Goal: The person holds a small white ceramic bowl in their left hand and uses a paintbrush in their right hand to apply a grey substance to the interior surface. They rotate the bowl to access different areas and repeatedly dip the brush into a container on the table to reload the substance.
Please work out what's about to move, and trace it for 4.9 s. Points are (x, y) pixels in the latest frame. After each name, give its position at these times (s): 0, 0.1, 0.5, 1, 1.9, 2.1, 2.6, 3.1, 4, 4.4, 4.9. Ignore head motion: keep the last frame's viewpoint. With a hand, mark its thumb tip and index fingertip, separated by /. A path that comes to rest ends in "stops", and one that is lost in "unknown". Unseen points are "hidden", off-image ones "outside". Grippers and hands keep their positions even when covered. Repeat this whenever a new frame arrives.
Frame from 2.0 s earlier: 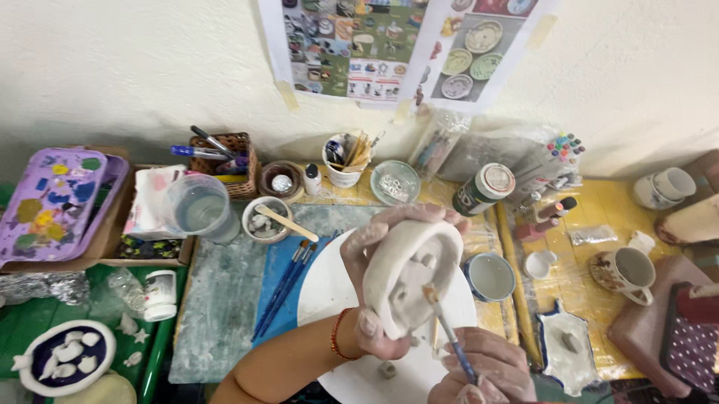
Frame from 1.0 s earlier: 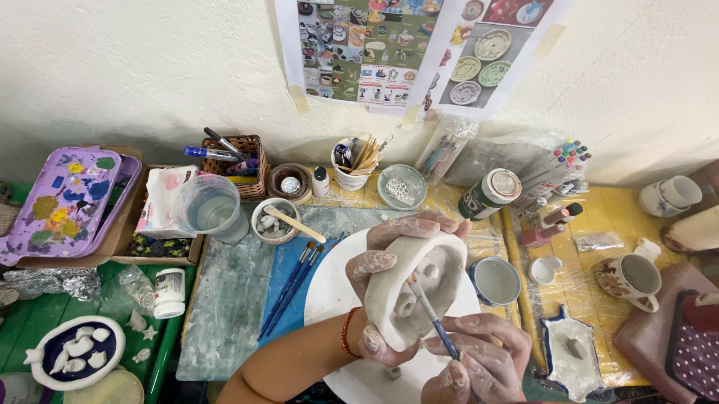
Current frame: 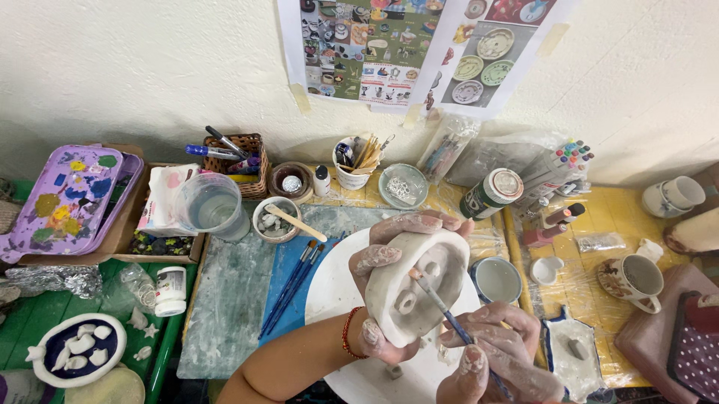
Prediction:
small white clay bowl: (417, 287) (416, 286) (416, 280) (418, 285) (420, 283) (419, 279) (420, 279) (420, 277) (422, 273) (419, 259) (422, 267)
blue-handled paintbrush: (467, 339) (471, 338) (486, 330) (466, 341) (456, 336) (460, 342) (455, 347) (456, 339) (465, 333) (496, 339) (519, 331)
left hand: (374, 332)/(396, 251) (375, 330)/(396, 248) (372, 322)/(397, 244) (376, 326)/(400, 248) (375, 321)/(400, 246) (378, 315)/(401, 242) (383, 319)/(404, 247) (395, 325)/(410, 249) (382, 305)/(407, 236) (363, 269)/(410, 215) (363, 277)/(414, 225)
right hand: (482, 342)/(465, 342) (484, 337)/(467, 339) (501, 332)/(494, 334) (480, 349)/(457, 340) (467, 348)/(465, 349) (472, 361)/(476, 356) (458, 362)/(458, 362) (475, 359)/(476, 353) (483, 334)/(482, 337) (519, 335)/(524, 344) (510, 305)/(516, 316)

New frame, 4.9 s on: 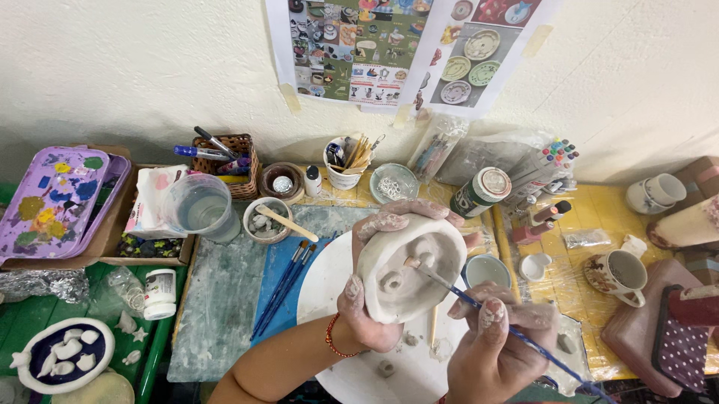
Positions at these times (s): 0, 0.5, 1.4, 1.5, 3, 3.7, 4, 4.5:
small white clay bowl: (411, 267) (413, 261) (424, 260) (431, 255) (437, 240) (458, 284) (466, 287) (471, 300)
blue-handled paintbrush: (508, 328) (487, 333) (521, 379) (549, 403) (544, 388) (571, 391) (579, 383) (589, 360)
left hand: (352, 278)/(403, 225) (351, 259)/(407, 216) (384, 233)/(434, 213) (394, 225)/(442, 209) (396, 210)/(443, 195) (425, 261)/(483, 251) (451, 283)/(483, 257) (459, 303)/(485, 273)
right hand: (499, 303)/(505, 313) (500, 323)/(492, 333) (544, 386)/(544, 380) outside/(560, 403) (548, 380)/(540, 383) (597, 383)/(603, 393) (578, 372)/(591, 364) (544, 333)/(551, 337)

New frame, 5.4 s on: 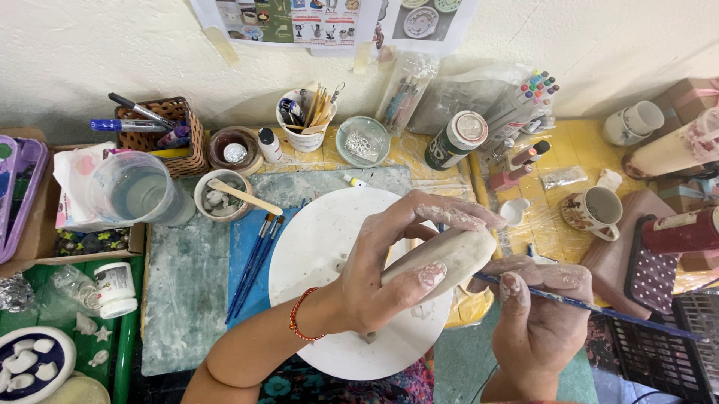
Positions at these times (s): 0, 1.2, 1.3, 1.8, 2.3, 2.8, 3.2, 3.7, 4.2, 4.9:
small white clay bowl: (443, 263) (436, 245) (435, 246) (429, 249) (429, 256) (433, 248) (435, 250) (434, 264) (432, 247) (435, 245)
blue-handled paintbrush: (573, 302) (505, 332) (502, 331) (570, 319) (580, 314) (548, 302) (535, 334) (558, 303) (572, 325) (576, 311)
left hand: (433, 270)/(457, 228) (435, 255)/(458, 213) (434, 254)/(458, 212) (422, 250)/(449, 212) (425, 266)/(453, 221) (413, 243)/(457, 216) (414, 243)/(456, 214) (424, 263)/(458, 227) (423, 244)/(451, 211) (433, 242)/(459, 204)
right hand: (513, 280)/(526, 276) (464, 279)/(483, 288) (464, 280)/(482, 291) (532, 304)/(549, 292) (527, 282)/(537, 274) (510, 279)/(522, 278) (500, 297)/(492, 301) (508, 283)/(519, 282) (537, 296)/(552, 290) (540, 281)/(555, 280)

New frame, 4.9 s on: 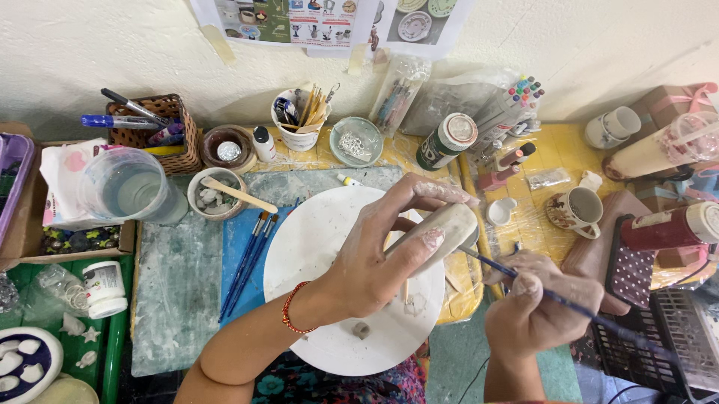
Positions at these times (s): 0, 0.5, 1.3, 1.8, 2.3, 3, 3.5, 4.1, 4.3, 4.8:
small white clay bowl: (434, 238) (440, 233) (445, 239) (453, 238) (452, 237) (453, 239) (452, 239) (461, 247) stops
blue-handled paintbrush: (564, 302) (546, 313) (511, 333) (460, 351) (455, 358) (460, 358) (493, 319) (565, 308) (558, 297) (557, 324)
left hand: (432, 234)/(456, 199) (432, 228)/(456, 195) (437, 234)/(449, 220) (445, 227)/(455, 223) (443, 228)/(458, 214) (443, 232)/(459, 214) (446, 229)/(464, 215) (451, 243)/(470, 221) (448, 242)/(468, 223) (448, 238)/(468, 223)
right hand: (531, 273)/(545, 273) (517, 280)/(521, 282) (497, 324)/(496, 318) (436, 327)/(451, 327) (428, 334)/(443, 333) (437, 336)/(452, 337) (506, 313)/(494, 317) (535, 300)/(530, 290) (524, 285)/(518, 283) (509, 299)/(516, 286)

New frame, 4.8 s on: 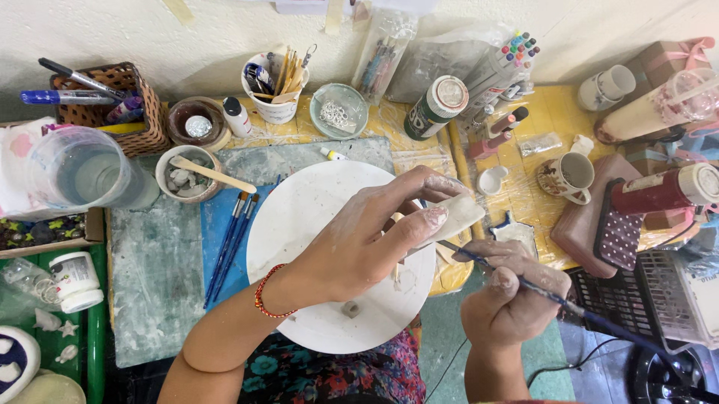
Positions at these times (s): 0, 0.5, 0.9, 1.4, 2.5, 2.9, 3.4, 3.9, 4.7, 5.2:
small white clay bowl: (447, 219) (437, 217) (440, 219) (439, 216) (439, 219) (440, 212) (438, 210) (420, 220) (420, 238) (422, 239)
blue-handled paintbrush: (553, 297) (542, 302) (534, 279) (534, 299) (527, 303) (534, 291) (516, 287) (573, 299) (536, 300) (504, 305)
left hand: (438, 213)/(459, 194) (428, 201)/(447, 191) (427, 205)/(453, 192) (424, 200)/(449, 193) (427, 211)/(450, 190) (425, 208)/(445, 183) (426, 210)/(443, 186) (398, 181)/(438, 177) (390, 181)/(445, 191) (391, 178)/(446, 191)
right hand: (503, 273)/(509, 259) (525, 304)/(526, 277) (499, 264)/(500, 254) (512, 294)/(514, 275) (490, 276)/(487, 263) (525, 291)/(517, 267) (499, 268)/(493, 259) (572, 292)/(561, 284) (526, 288)/(521, 287) (477, 293)/(477, 290)

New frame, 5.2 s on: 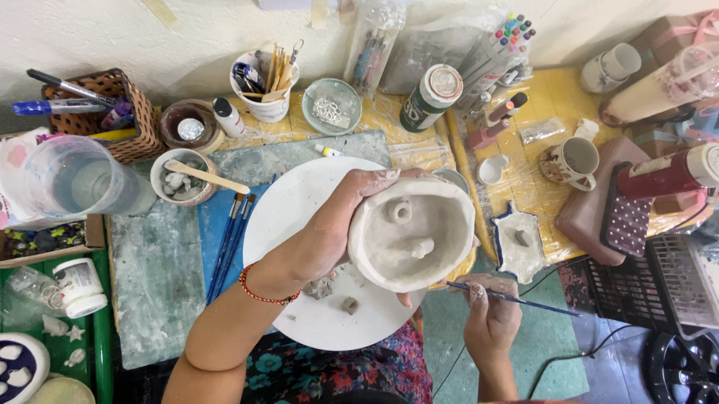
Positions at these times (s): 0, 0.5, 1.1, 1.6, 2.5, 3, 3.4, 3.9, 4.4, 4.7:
small white clay bowl: (411, 233) (418, 220) (418, 222) (416, 213) (385, 206) (389, 240) (396, 249) (401, 233) stops
blue-handled paintbrush: (506, 297) (472, 310) (439, 327) (493, 298) (486, 281) (507, 290) (504, 295) (493, 281) (480, 273) (472, 275)
left hand: (375, 172)/(436, 183) (402, 188)/(440, 181) (402, 192)/(440, 181) (390, 176)/(439, 171) (323, 169)/(404, 128) (325, 186)/(429, 184) (331, 178)/(443, 179) (346, 176)/(430, 163) (346, 188)/(432, 166) (349, 185)/(429, 165)
right hand: (478, 286)/(478, 283) (454, 293)/(461, 295) (411, 301)/(425, 300) (485, 289)/(484, 294) (494, 290)/(497, 283) (534, 295)/(536, 283) (549, 297)/(545, 304) (509, 290)/(533, 292) (479, 276)/(510, 280) (482, 280)/(491, 284)

